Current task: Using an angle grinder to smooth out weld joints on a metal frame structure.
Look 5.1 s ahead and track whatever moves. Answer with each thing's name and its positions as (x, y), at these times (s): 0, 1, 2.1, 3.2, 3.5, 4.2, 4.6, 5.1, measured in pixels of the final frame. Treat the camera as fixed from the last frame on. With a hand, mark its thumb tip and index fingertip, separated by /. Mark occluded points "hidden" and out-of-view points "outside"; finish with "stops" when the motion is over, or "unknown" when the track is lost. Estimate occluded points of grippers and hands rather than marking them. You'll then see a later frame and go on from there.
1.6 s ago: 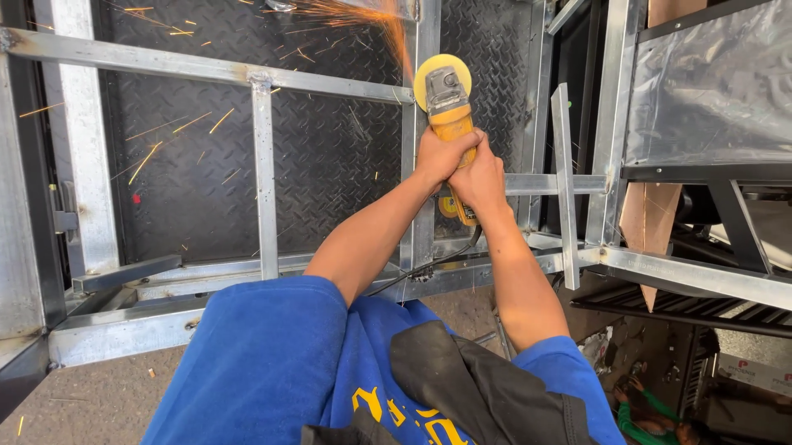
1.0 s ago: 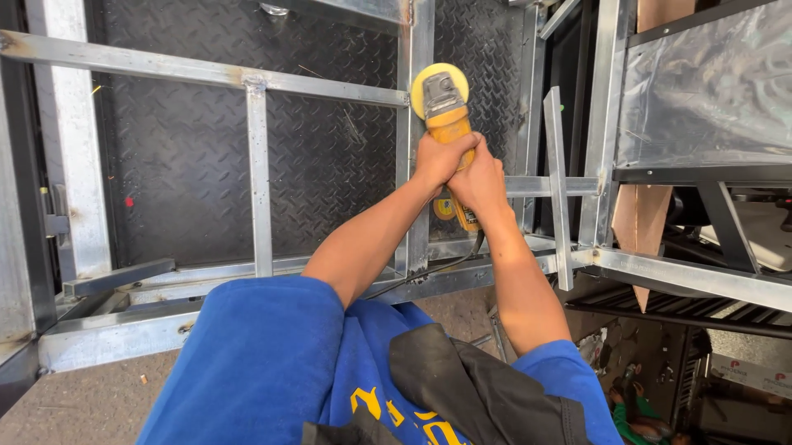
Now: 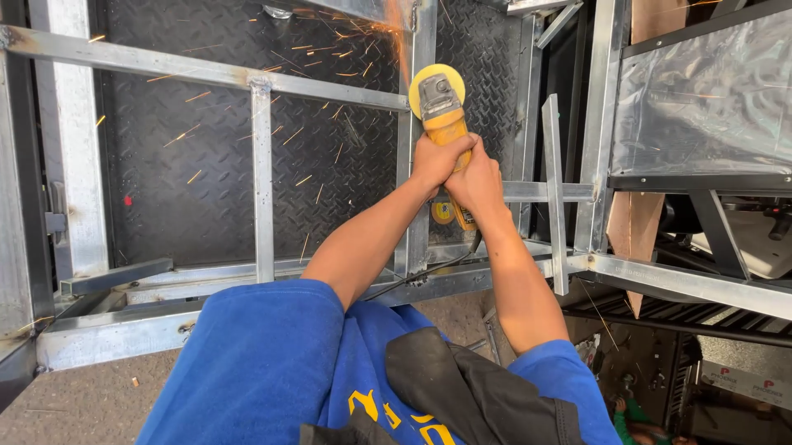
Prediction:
yellow corded angle grinder: (447, 133) (448, 134) (446, 134) (446, 140) (450, 143) (468, 96) (449, 74) (474, 39)
left hand: (483, 138)/(454, 132) (481, 138)/(455, 132) (482, 138)/(452, 132) (484, 144)/(451, 139) (490, 144)/(457, 141) (506, 85)/(464, 86) (478, 54)/(463, 64) (501, 19)/(483, 36)
right hand: (443, 164)/(464, 145) (440, 162)/(463, 146) (437, 163)/(461, 144) (438, 169)/(463, 153) (439, 174)/(464, 154) (451, 100)/(481, 83) (440, 80)/(446, 66) (472, 56)/(473, 45)

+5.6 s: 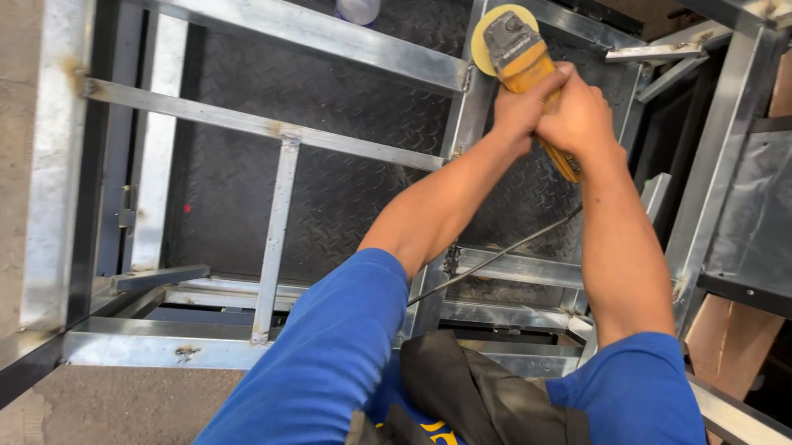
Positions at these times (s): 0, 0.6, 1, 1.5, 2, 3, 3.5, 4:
yellow corded angle grinder: (536, 87) (526, 100) (519, 88) (515, 89) (514, 93) (519, 88) (516, 93) (519, 96)
left hand: (566, 71)/(548, 71) (558, 84)/(541, 90) (553, 73)/(536, 78) (548, 77)/(533, 77) (547, 82)/(539, 80) (551, 78)/(541, 76) (547, 86)/(533, 82) (549, 86)/(536, 84)
right hand: (536, 111)/(548, 74) (526, 117)/(537, 86) (518, 103)/(534, 86) (514, 101)/(531, 82) (513, 107)/(531, 82) (517, 102)/(536, 75) (513, 107)/(532, 81) (516, 110)/(535, 86)

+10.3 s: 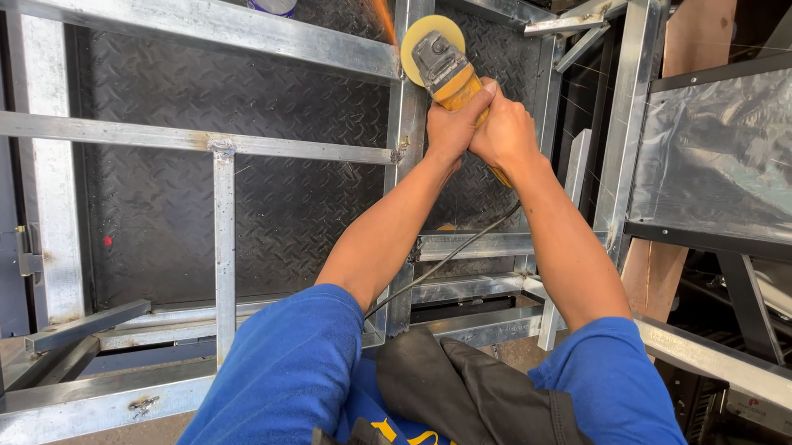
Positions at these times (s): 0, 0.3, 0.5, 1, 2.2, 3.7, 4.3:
yellow corded angle grinder: (465, 100) (465, 94) (455, 85) (457, 86) (456, 86) (461, 97) (463, 104)
left hand: (492, 89)/(484, 86) (489, 82)/(481, 80) (483, 75)/(473, 74) (484, 77)/(476, 74) (482, 74)/(472, 72) (497, 79)/(464, 84) (509, 84)/(474, 89)
right hand: (464, 120)/(477, 84) (462, 110)/(478, 78) (455, 103)/(470, 76) (457, 104)/(473, 79) (452, 102)/(471, 80) (467, 115)/(473, 85) (473, 120)/(477, 93)

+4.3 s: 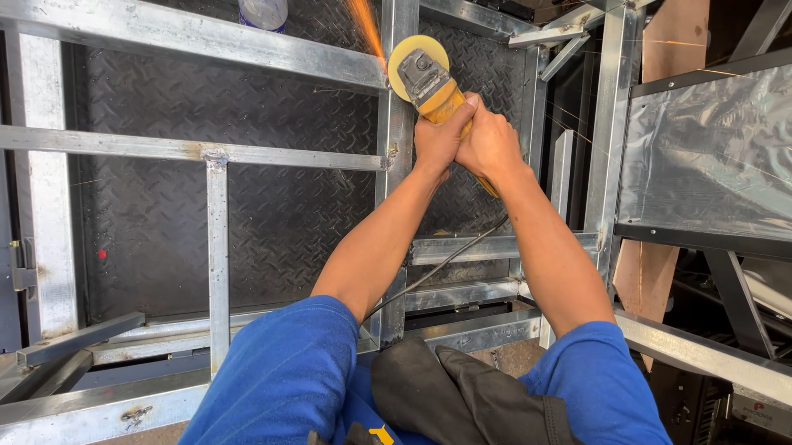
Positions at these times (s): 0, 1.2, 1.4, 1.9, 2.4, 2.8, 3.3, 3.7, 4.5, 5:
left hand: (491, 91)/(459, 98) (477, 97)/(445, 94) (478, 97)/(445, 95) (477, 95)/(445, 92) (475, 96)/(444, 94) (478, 110)/(450, 105) (481, 106)/(449, 106) (485, 104)/(450, 107) (486, 98)/(452, 100) (481, 90)/(453, 93)
right hand: (459, 127)/(462, 101) (443, 127)/(454, 98) (445, 129)/(454, 100) (440, 126)/(453, 97) (438, 123)/(451, 96) (449, 132)/(460, 106) (455, 125)/(462, 109) (456, 130)/(465, 110) (451, 126)/(462, 102) (449, 117)/(462, 98)

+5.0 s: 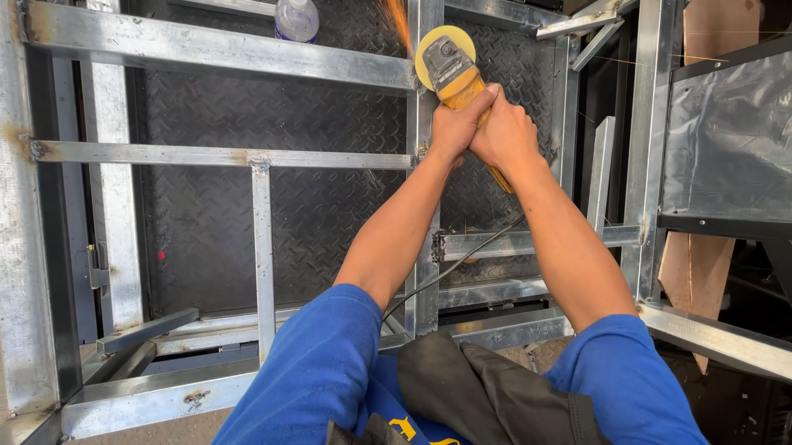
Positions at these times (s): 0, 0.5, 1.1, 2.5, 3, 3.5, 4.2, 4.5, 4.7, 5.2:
yellow corded angle grinder: (468, 104) (466, 112) (473, 122) (397, 401) (417, 415) outside outside outside (242, 441) (344, 388)
left hand: (506, 89)/(478, 93) (501, 93)/(472, 99) (507, 107)/(476, 112) (431, 432)/(379, 392) outside/(399, 399) (324, 434)/(302, 394) outside/(257, 429) outside/(242, 404) outside/(257, 378) (380, 442)/(374, 367)
right hand: (474, 117)/(486, 98) (473, 119)/(484, 106) (469, 132)/(488, 117) outside/(398, 383) outside/(418, 388) outside/(311, 425) outside outside/(235, 437) outside/(262, 405) outside/(383, 361)

